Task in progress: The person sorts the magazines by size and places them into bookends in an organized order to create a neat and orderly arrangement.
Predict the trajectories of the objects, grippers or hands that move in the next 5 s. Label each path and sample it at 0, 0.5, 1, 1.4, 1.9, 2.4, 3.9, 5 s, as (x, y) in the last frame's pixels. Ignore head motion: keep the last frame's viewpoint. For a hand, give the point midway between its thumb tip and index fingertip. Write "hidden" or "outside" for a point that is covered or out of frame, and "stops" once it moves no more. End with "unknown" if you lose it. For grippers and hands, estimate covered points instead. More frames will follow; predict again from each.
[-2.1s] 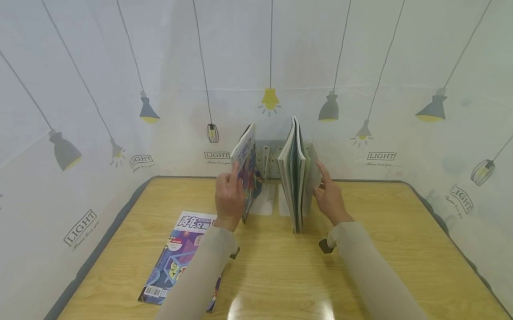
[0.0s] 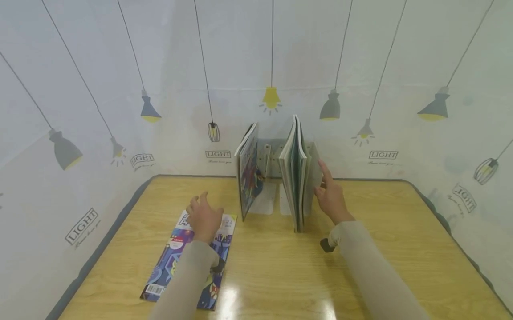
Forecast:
purple illustrated magazine: (188, 258) (188, 258) (188, 258) (188, 258) (200, 257) (201, 258) (207, 257) (205, 257)
left hand: (217, 197) (213, 208) (207, 211) (199, 216) (197, 220) (195, 220) stops

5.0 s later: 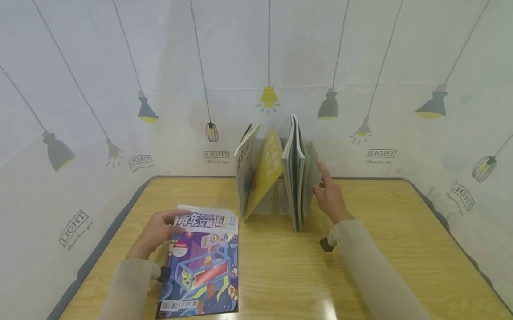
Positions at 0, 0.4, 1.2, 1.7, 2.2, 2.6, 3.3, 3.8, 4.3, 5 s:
purple illustrated magazine: (201, 260) (200, 263) (204, 255) (209, 242) (210, 236) (212, 228) (214, 211) (216, 201) (219, 190) (229, 178)
left hand: (193, 218) (193, 219) (196, 213) (198, 204) (202, 199) (201, 193) (201, 184) (200, 181) (202, 180) (213, 174)

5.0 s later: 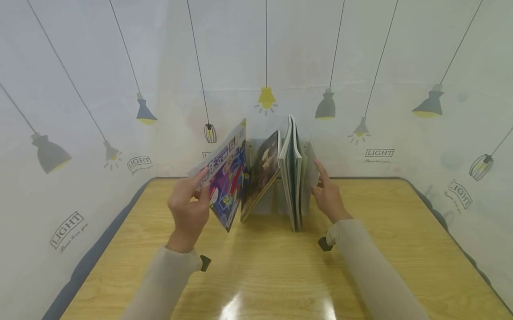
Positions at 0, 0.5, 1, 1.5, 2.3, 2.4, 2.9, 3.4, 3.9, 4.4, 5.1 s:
purple illustrated magazine: (227, 178) (237, 172) (244, 168) (247, 165) (251, 157) (251, 157) (254, 156) (252, 157) (256, 158) (260, 161) (266, 159)
thin magazines with dark and yellow covers: (261, 172) (261, 172) (261, 172) (261, 172) (261, 172) (261, 172) (261, 172) (261, 172) (261, 172) (268, 165) (271, 159)
left hand: (211, 175) (224, 170) (234, 170) (240, 169) (245, 165) (245, 165) (248, 168) (248, 169) (256, 169) (268, 177) (266, 177)

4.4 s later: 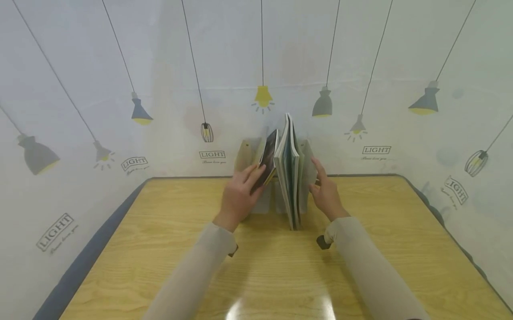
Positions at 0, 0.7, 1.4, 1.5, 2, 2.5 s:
purple illustrated magazine: (257, 160) (263, 158) (260, 156) (258, 157) (246, 168) (245, 170)
thin magazines with dark and yellow covers: (265, 164) (268, 157) (258, 157) (256, 157) (241, 159) (240, 159)
left hand: (265, 175) (264, 175) (258, 174) (255, 173) (239, 169) (237, 169)

